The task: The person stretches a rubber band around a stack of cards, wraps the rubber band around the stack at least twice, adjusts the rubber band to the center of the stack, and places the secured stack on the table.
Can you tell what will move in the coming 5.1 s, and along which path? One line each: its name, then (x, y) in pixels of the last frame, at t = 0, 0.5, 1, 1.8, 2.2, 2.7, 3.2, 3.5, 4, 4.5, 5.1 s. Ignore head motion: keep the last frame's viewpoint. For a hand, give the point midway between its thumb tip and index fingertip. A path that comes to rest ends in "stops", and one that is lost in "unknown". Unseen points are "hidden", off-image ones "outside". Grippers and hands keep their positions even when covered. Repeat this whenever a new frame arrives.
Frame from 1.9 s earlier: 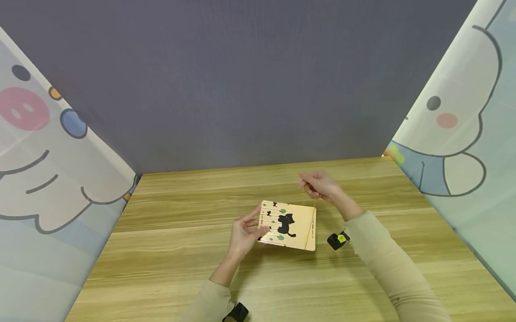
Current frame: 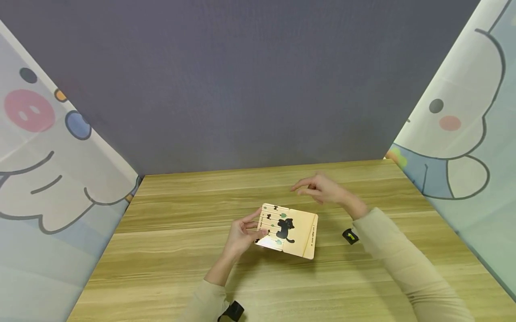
stack of cream cards with black cat print: (287, 231) (284, 228) (280, 224) (277, 217) (276, 215) (275, 212) (276, 210) (277, 207) (274, 202) stops
yellow rubber band: (310, 228) (306, 225) (300, 223) (294, 216) (295, 216) (294, 212) (293, 209) (295, 205) (292, 199) stops
left hand: (264, 224) (261, 223) (257, 221) (253, 215) (251, 214) (250, 213) (250, 212) (252, 208) stops
right hand: (295, 194) (294, 198) (295, 210) (294, 226) (294, 226) (294, 218) (297, 215) (299, 214) (301, 210) (299, 214) (299, 221)

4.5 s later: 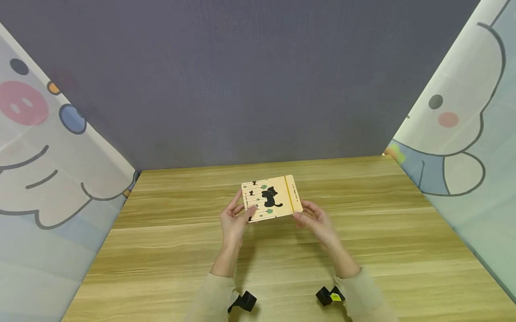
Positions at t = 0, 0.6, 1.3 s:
right hand: (296, 211) (296, 217) (288, 220)

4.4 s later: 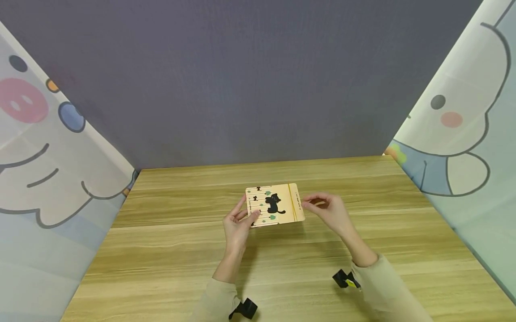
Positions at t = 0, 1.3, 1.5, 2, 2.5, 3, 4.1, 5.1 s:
stack of cream cards with black cat print: (275, 205) (277, 207) (279, 207) (282, 210) (280, 206) (280, 208) (285, 210) (287, 213)
yellow rubber band: (292, 202) (295, 205) (296, 206) (298, 211) (297, 205) (297, 207) (301, 211) (299, 214)
left hand: (251, 205) (253, 207) (254, 208) (257, 210) (256, 208) (256, 209) (261, 211) (264, 213)
right hand: (303, 205) (294, 189) (294, 189) (291, 192) (294, 187) (292, 190) (292, 191) (287, 196)

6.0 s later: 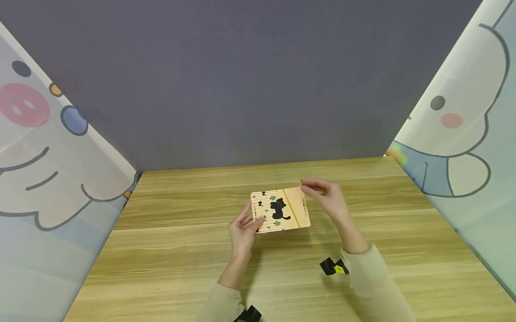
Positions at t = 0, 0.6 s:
right hand: (303, 187) (304, 212)

